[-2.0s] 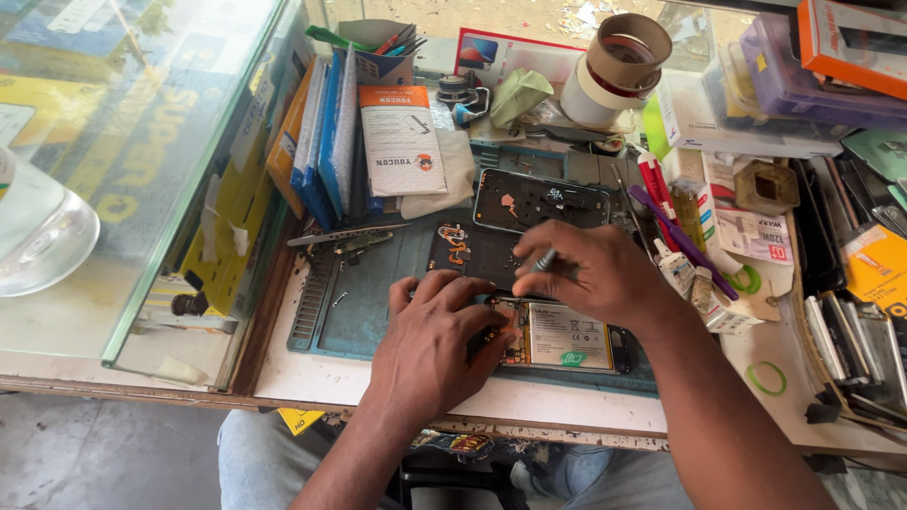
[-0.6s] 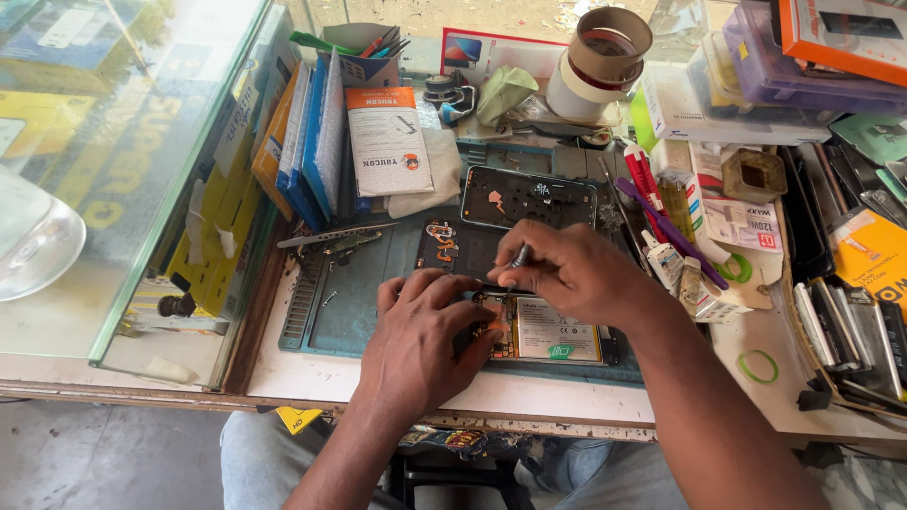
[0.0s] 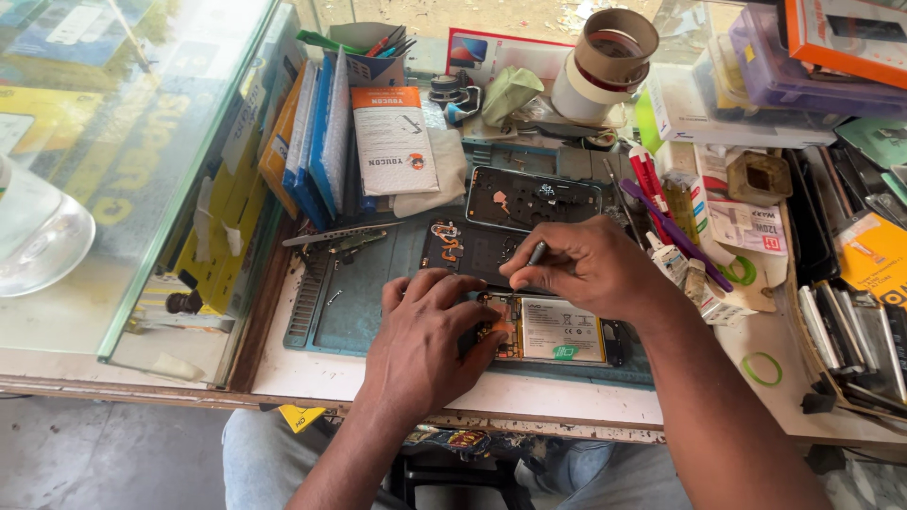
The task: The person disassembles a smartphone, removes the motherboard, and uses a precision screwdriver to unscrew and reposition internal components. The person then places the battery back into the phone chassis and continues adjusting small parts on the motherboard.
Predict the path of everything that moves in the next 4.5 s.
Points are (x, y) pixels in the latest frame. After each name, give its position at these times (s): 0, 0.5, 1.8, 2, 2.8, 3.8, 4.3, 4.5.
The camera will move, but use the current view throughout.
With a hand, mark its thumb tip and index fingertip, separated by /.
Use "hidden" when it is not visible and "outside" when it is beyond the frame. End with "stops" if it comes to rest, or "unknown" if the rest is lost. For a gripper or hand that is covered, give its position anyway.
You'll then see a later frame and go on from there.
grey precision screwdriver: (533, 259) (525, 260) (524, 261) (521, 264) (532, 262) (566, 217) (544, 227) (545, 227)
left hand: (497, 338)/(490, 319) (496, 338)/(488, 321) (498, 340)/(491, 319) (499, 341)/(490, 321) (498, 340)/(490, 318) (510, 344)/(497, 305) (521, 350)/(499, 299) (520, 343)/(498, 293)
right hand: (515, 281)/(514, 269) (519, 285)/(506, 247) (514, 276)/(505, 242) (518, 270)/(499, 255) (512, 275)/(511, 256) (535, 235)/(546, 227) (519, 249)/(534, 229) (520, 250)/(537, 229)

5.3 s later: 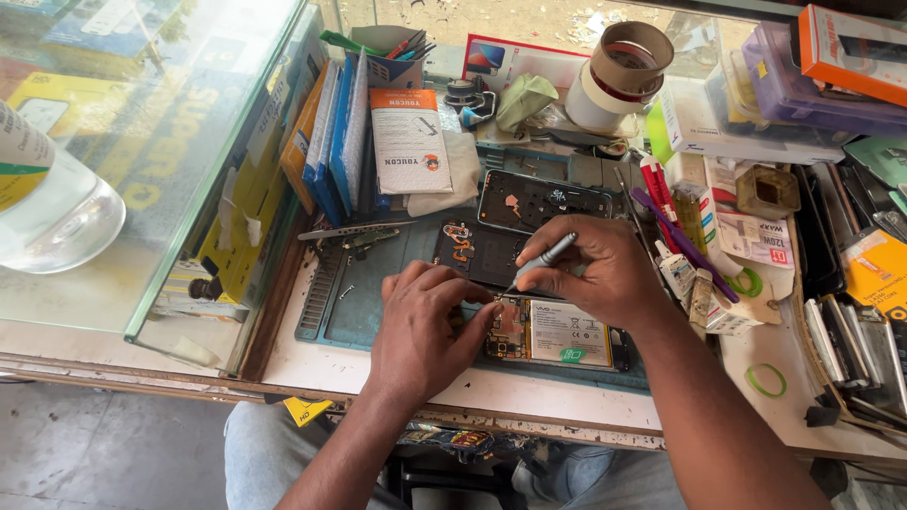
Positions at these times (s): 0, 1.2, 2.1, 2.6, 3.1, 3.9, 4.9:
left hand: (490, 310)/(482, 302) (483, 302)/(482, 295) (483, 298)/(483, 292) (485, 298)/(481, 297) (485, 302)/(483, 299) (477, 299)/(484, 296) (473, 288)/(489, 279)
right hand: (526, 279)/(533, 259) (531, 284)/(533, 259) (537, 286)/(540, 259) (530, 287)/(529, 259) (535, 281)/(527, 236) (530, 280)/(522, 239) (533, 277)/(529, 225)

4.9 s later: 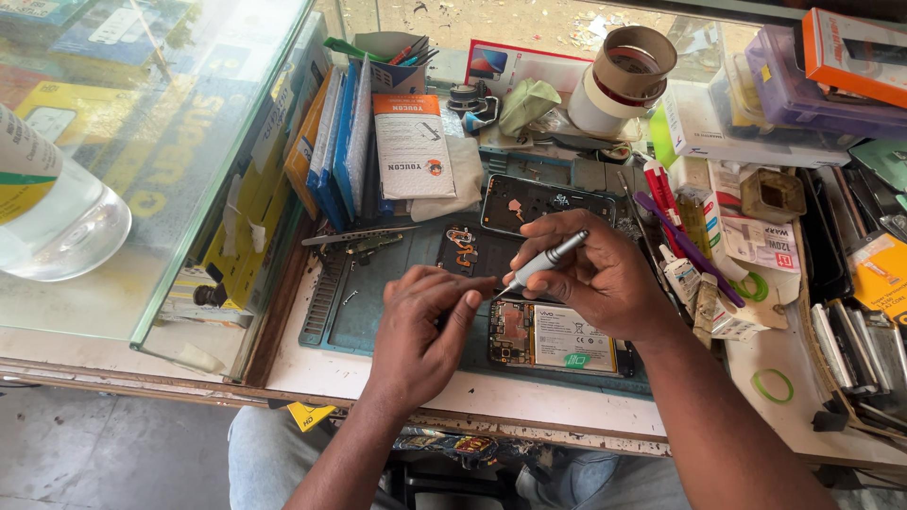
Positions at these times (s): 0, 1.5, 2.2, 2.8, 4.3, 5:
grey precision screwdriver: (541, 262) (536, 259) (534, 264) (532, 267) (509, 294) (503, 302)
left hand: (476, 294)/(492, 285) (487, 306)/(482, 301) (481, 312)/(482, 305) (478, 315)/(483, 304) (504, 395)/(484, 360) (503, 391)/(485, 361)
right hand: (536, 282)/(531, 231) (533, 274)/(534, 239) (528, 282)/(525, 236) (526, 284)/(519, 223) (501, 321)/(492, 273) (498, 325)/(485, 278)

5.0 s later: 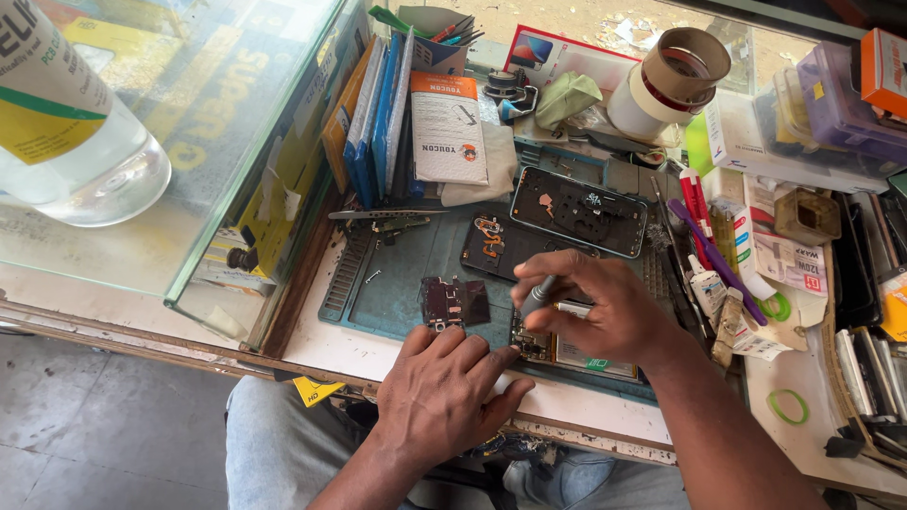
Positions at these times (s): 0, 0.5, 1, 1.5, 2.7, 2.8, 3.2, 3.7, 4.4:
grey precision screwdriver: (537, 296) (549, 296) (541, 301) (545, 298) (542, 297) (533, 303) (548, 287) (556, 295) (526, 311)
right hand: (529, 319)/(521, 271) (535, 319)/(552, 297) (551, 298)/(530, 281) (537, 302)/(527, 269) (533, 300)/(524, 277) (540, 299)/(524, 273) (537, 296)/(542, 276) (540, 302)/(551, 284) (537, 298)/(532, 287)

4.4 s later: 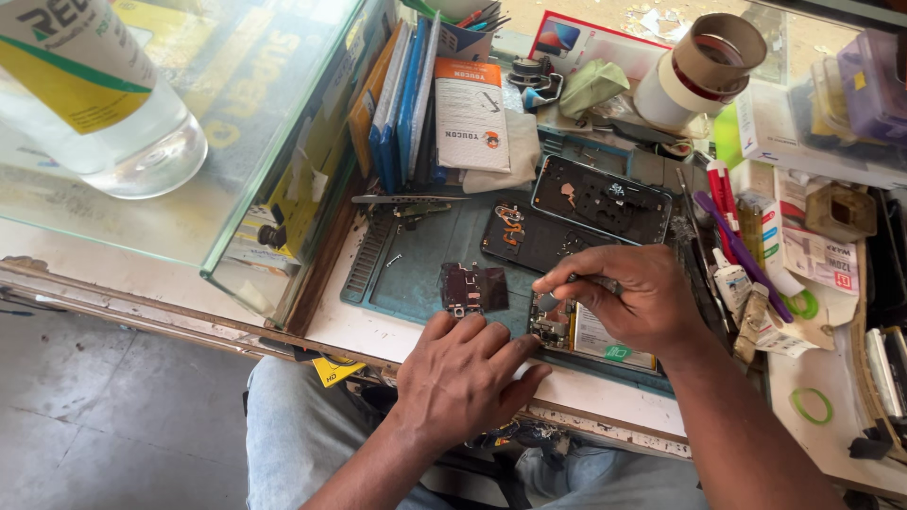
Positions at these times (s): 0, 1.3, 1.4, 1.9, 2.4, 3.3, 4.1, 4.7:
grey precision screwdriver: (547, 299) (599, 251) (598, 249) (588, 295) (586, 280) (613, 265) (600, 273) (589, 276)
black motherboard cover plate: (473, 289) (478, 302) (478, 305) (481, 298) (483, 295) (569, 299) (563, 317) (564, 321)
left hand: (543, 372)/(527, 348) (468, 334)/(460, 263) (465, 322)/(462, 266) (467, 311)/(461, 257) (469, 308)/(463, 254) (544, 292)/(547, 242) (519, 324)/(517, 291) (536, 341)/(531, 277)
right hand: (558, 287)/(553, 276) (593, 247)/(590, 240) (588, 246)/(579, 245) (563, 324)/(575, 308) (568, 303)/(580, 291) (568, 292)/(558, 271) (559, 304)/(557, 285) (556, 313)/(564, 286)

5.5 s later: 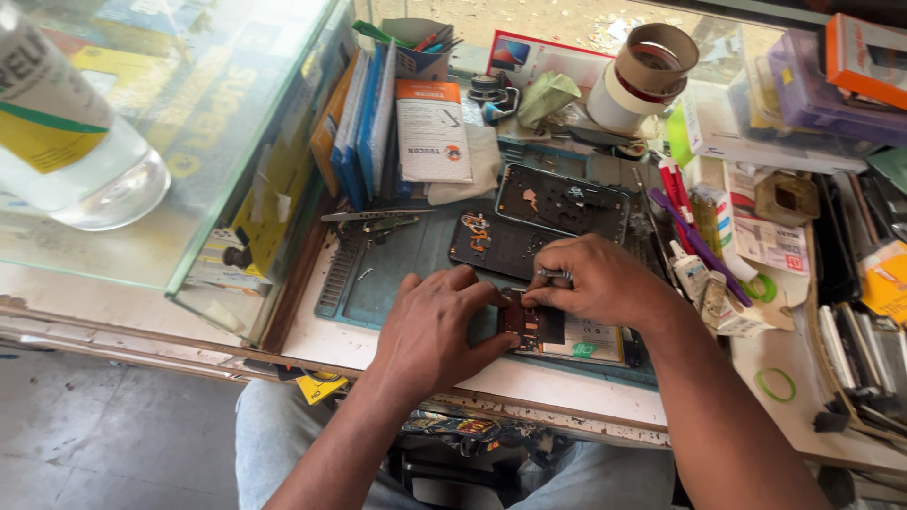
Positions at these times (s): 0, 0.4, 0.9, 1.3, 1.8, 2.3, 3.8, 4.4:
grey precision screwdriver: (554, 276) (584, 253) (611, 202) (600, 194) (584, 203) (585, 211) (570, 245) (565, 249)
left hand: (508, 342)/(499, 322) (517, 341)/(527, 315) (567, 402)/(525, 320) (571, 380)/(531, 305) (567, 374)/(530, 307) stops
right hand: (527, 304)/(540, 288) (554, 265)/(558, 258) (582, 215)/(584, 179) (583, 202)/(615, 147) (570, 213)/(583, 174) (571, 217)/(585, 165) (560, 266)/(548, 215) (548, 273)/(546, 229)

